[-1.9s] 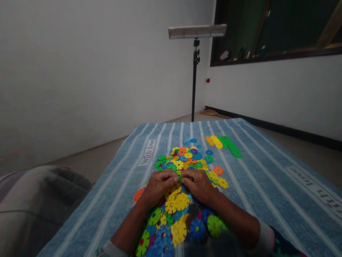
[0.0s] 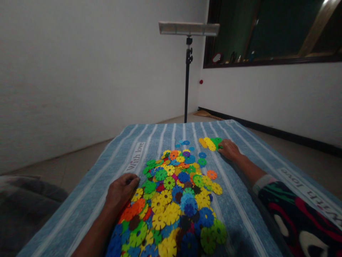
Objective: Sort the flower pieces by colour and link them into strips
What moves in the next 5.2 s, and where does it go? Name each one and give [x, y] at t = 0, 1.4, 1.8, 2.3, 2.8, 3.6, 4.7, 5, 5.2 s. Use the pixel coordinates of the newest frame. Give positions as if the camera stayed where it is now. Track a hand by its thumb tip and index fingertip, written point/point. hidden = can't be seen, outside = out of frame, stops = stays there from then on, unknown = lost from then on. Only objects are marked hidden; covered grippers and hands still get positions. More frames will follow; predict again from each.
left hand: [138, 179]/[138, 182] [139, 179]/[139, 182] [140, 180]/[140, 183] [140, 180]/[141, 183] [140, 181]/[141, 183] [143, 182]/[144, 184] [147, 179]/[147, 189] [145, 178]/[147, 186] [144, 177]/[147, 185]
right hand: [219, 150]/[219, 149] [204, 175]/[204, 181] [195, 188]/[197, 189] [184, 194]/[184, 189] [163, 226]/[160, 205] [178, 193]/[179, 192] [152, 210]/[152, 204] [163, 198]/[162, 197] [173, 189]/[172, 192]

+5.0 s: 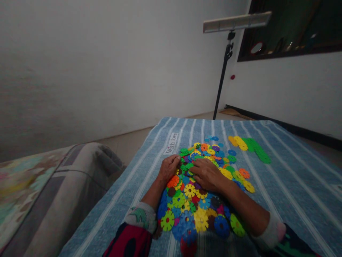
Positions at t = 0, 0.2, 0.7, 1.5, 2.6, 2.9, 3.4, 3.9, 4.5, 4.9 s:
green flower piece: hidden hidden hidden hidden [180, 171] [185, 171] [234, 154] [250, 144] [250, 144] hidden
right hand: [194, 176]/[194, 176] [203, 171]/[202, 174] [198, 177]/[194, 177] [201, 173]/[200, 174] [177, 189]/[178, 190] [190, 174]/[191, 182] [240, 150]/[238, 153] [252, 143]/[252, 148] [255, 142]/[253, 146] [247, 148]/[246, 152]

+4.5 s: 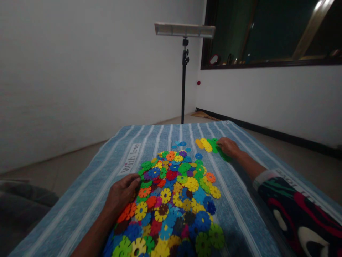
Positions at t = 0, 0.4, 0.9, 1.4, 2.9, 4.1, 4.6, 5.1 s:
green flower piece: [199, 163] [199, 163] [199, 163] [196, 163] [216, 149] hidden hidden hidden
green flower piece: [185, 167] [185, 167] [185, 167] [185, 167] [185, 167] [184, 168] [214, 147] [221, 148]
right hand: [219, 145]/[218, 149] [214, 153]/[213, 156] [215, 155]/[213, 156] [197, 163]/[197, 166] [219, 149]/[218, 152] [188, 174]/[191, 178] [211, 150]/[209, 151] [221, 147]/[218, 149]

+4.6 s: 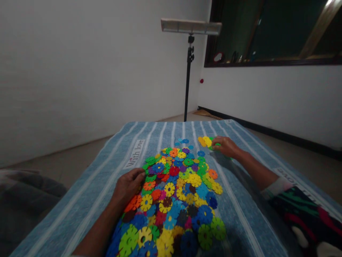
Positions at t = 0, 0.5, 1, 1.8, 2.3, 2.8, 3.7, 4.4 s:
green flower piece: [216, 145] [223, 146] [219, 148] hidden hidden hidden hidden hidden
right hand: [213, 147]/[211, 148] [223, 145]/[220, 147] [221, 147]/[220, 150] [218, 150]/[217, 154] [224, 153]/[221, 155] [216, 178]/[212, 180] [216, 156]/[218, 155] [215, 155]/[218, 154]

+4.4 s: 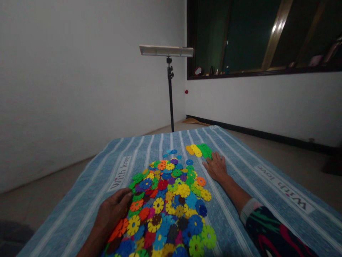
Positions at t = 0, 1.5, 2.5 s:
right hand: [204, 163]/[207, 162] [203, 162]/[205, 160] [217, 164]/[221, 162]

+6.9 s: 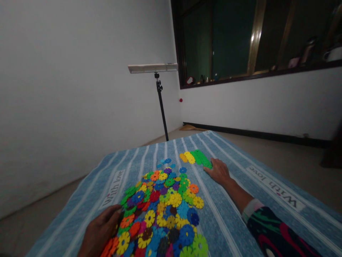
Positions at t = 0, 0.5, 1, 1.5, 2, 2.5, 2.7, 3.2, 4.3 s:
right hand: [205, 167]/[210, 161] [202, 166]/[209, 159] [203, 165]/[208, 159] [203, 165]/[209, 159] [207, 172]/[213, 171] [212, 187]/[217, 186] [211, 192]/[215, 192] [204, 201]/[205, 205] [205, 206]/[206, 210]

